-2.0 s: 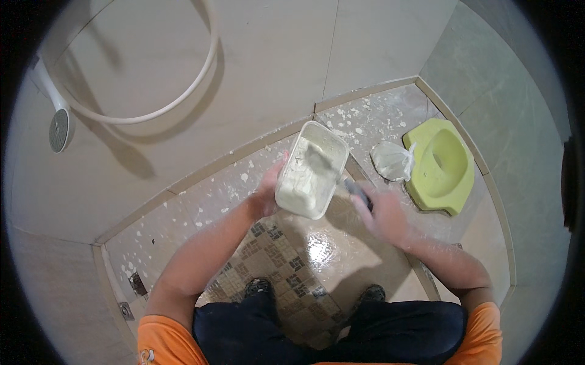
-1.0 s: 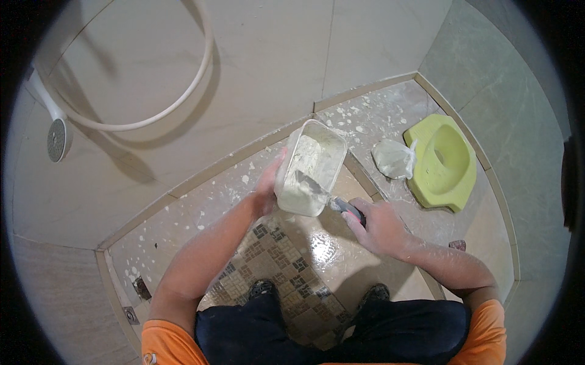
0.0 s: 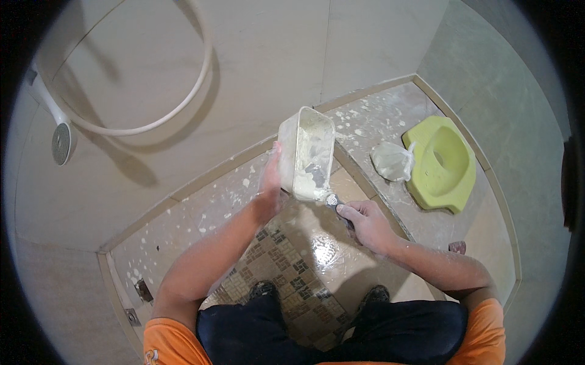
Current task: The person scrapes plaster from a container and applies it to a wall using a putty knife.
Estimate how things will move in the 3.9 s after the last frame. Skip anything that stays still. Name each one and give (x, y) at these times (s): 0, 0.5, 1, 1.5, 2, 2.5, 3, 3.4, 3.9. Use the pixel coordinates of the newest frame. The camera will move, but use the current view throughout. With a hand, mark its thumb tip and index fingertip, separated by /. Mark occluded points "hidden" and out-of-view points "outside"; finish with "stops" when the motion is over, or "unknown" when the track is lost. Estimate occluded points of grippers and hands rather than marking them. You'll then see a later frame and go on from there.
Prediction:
white plastic tub of plaster: (306, 154) (307, 151) (321, 163) (311, 159) (307, 159) (312, 170) (308, 159) (310, 160) (314, 147)
putty knife with grey and red handle: (329, 196) (326, 195) (336, 171) (336, 173) (338, 164) (337, 178) (332, 181) (340, 188) (332, 180)
left hand: (281, 145)/(302, 145) (276, 142)/(311, 144) (294, 153)/(324, 152) (290, 156)/(314, 148) (286, 157)/(308, 150) (288, 159)/(313, 158) (284, 146)/(310, 151) (286, 147)/(311, 152) (285, 138)/(312, 142)
right hand: (340, 207)/(342, 224) (338, 197)/(334, 214) (349, 177)/(347, 196) (357, 196)/(360, 180) (362, 188)/(361, 165) (372, 193)/(345, 171) (358, 194)/(350, 173) (357, 198)/(354, 194) (347, 183)/(342, 196)

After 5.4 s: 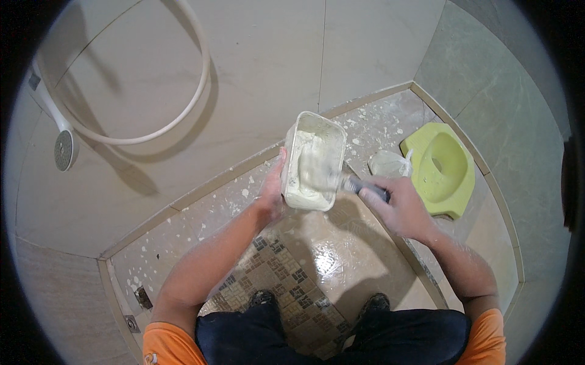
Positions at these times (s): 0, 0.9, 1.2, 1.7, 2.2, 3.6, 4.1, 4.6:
white plastic tub of plaster: (314, 162) (314, 162) (321, 166) (324, 177) (318, 159) (329, 166) (329, 160) (323, 167)
putty knife with grey and red handle: (346, 183) (343, 167) (351, 158) (348, 165) (364, 160) (367, 152) (369, 150) (358, 149)
left hand: (283, 148)/(310, 153) (288, 148)/(315, 152) (294, 152)/(324, 162) (300, 162)/(321, 171) (288, 152)/(316, 158) (290, 128)/(330, 136) (284, 123)/(327, 133) (292, 128)/(326, 139)
right hand: (366, 195)/(366, 190) (366, 185)/(366, 173) (374, 173)/(370, 160) (383, 172)/(362, 164) (386, 178)/(386, 164) (394, 170)/(394, 163) (384, 175)/(389, 166) (375, 166)/(382, 155)

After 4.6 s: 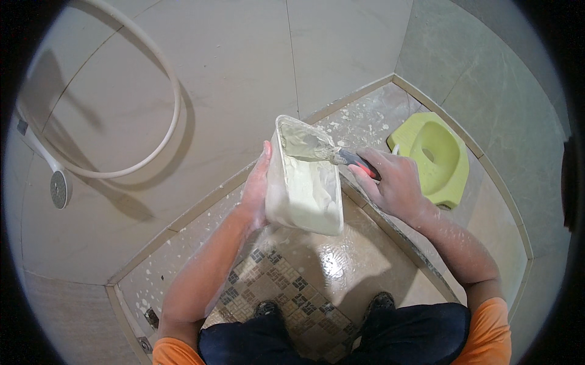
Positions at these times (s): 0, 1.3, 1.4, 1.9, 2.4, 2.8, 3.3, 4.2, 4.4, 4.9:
white plastic tub of plaster: (304, 177) (305, 191) (304, 190) (297, 191) (298, 183) (300, 183) (304, 188) (290, 176) (287, 168) (283, 171)
putty knife with grey and red handle: (335, 155) (335, 169) (338, 164) (309, 182) (316, 208) (337, 156) (343, 178) (326, 183) (329, 193) (321, 210)
left hand: (267, 143)/(304, 149) (279, 153)/(306, 163) (278, 153)/(305, 163) (273, 156)/(301, 167) (271, 150)/(301, 155) (270, 148)/(303, 153) (278, 153)/(309, 160) (259, 149)/(294, 149) (250, 144)/(285, 142) (247, 147)/(282, 143)
right hand: (354, 171)/(360, 157) (356, 178)/(372, 182) (362, 172)/(376, 175) (330, 201)/(336, 193) (339, 219)/(347, 209) (363, 165)/(367, 153) (360, 191)/(362, 180) (345, 196)/(349, 187) (348, 206)/(353, 200) (337, 212)/(345, 229)

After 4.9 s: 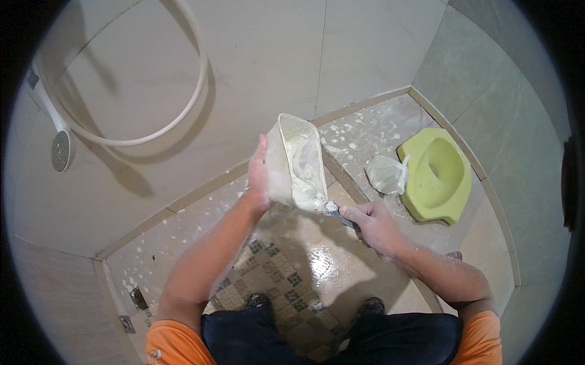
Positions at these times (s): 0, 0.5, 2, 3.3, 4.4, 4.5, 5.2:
white plastic tub of plaster: (296, 164) (296, 163) (324, 164) (302, 155) (309, 162) (308, 160) (298, 143)
putty knife with grey and red handle: (329, 208) (324, 212) (342, 177) (326, 192) (328, 176) (327, 176) (348, 169)
left hand: (263, 134)/(298, 137) (269, 137)/(287, 134) (281, 137)/(328, 153) (255, 136)/(283, 127) (275, 147)/(302, 137) (274, 147)/(302, 139) (259, 133)/(297, 125)
right hand: (345, 212)/(350, 230) (343, 214)/(341, 236) (359, 182)/(356, 203) (343, 201)/(348, 212) (343, 184)/(338, 206) (342, 187)/(337, 205) (374, 193)/(383, 194)

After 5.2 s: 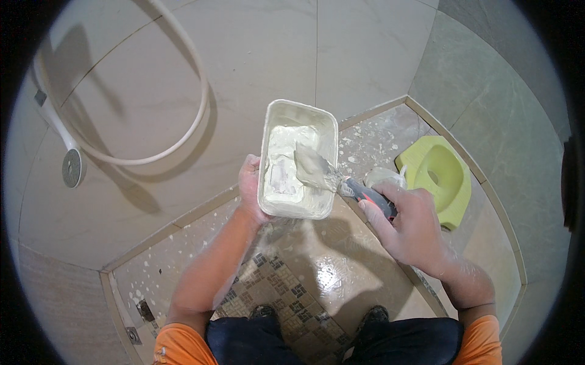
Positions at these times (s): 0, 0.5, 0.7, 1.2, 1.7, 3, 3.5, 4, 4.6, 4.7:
white plastic tub of plaster: (298, 161) (295, 170) (288, 166) (302, 182) (306, 186) (305, 174) (307, 172) (288, 164) (314, 170) (315, 177)
putty knife with grey and red handle: (343, 184) (326, 212) (315, 213) (317, 199) (326, 205) (344, 195) (348, 189) (363, 198) (370, 181) (367, 185)
left hand: (260, 152)/(297, 143) (254, 150)/(291, 144) (252, 150)/(285, 145) (273, 166)/(301, 163) (277, 166)/(307, 169) (314, 213)/(310, 164) (286, 163)/(311, 160) (275, 162)/(296, 157) (284, 158)/(309, 153) (288, 162)/(312, 156)
right hand: (368, 206)/(378, 206) (344, 222)/(344, 221) (332, 226)/(334, 234) (334, 206)/(337, 212) (346, 211)/(346, 213) (359, 208)/(358, 194) (366, 200)/(363, 187) (376, 208)/(373, 197) (385, 178)/(373, 209) (381, 182)/(370, 216)

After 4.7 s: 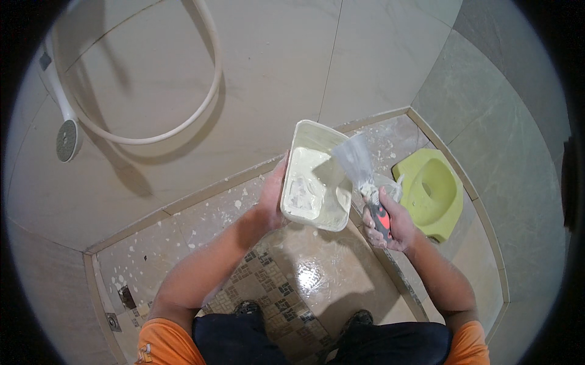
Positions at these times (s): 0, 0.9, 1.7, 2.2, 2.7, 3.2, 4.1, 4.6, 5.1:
white plastic tub of plaster: (317, 176) (300, 176) (308, 204) (316, 210) (319, 207) (307, 187) (300, 184) (298, 185) (306, 169)
putty knife with grey and red handle: (367, 190) (376, 224) (370, 203) (359, 210) (342, 229) (386, 188) (359, 209) (357, 200) (341, 212)
left hand: (293, 159)/(316, 155) (281, 163)/(307, 170) (310, 178)/(312, 191) (318, 184)/(320, 200) (319, 179)/(323, 196) (290, 164)/(311, 174) (277, 162)/(298, 168) (278, 160)/(296, 166) (276, 151)/(298, 154)
right hand: (382, 188)/(368, 220) (383, 218)/(387, 237) (386, 204)/(386, 198) (371, 208)/(375, 208) (354, 228)/(359, 230) (386, 209)/(387, 191) (378, 224)/(371, 208) (379, 216)/(370, 198) (354, 237)/(350, 209)

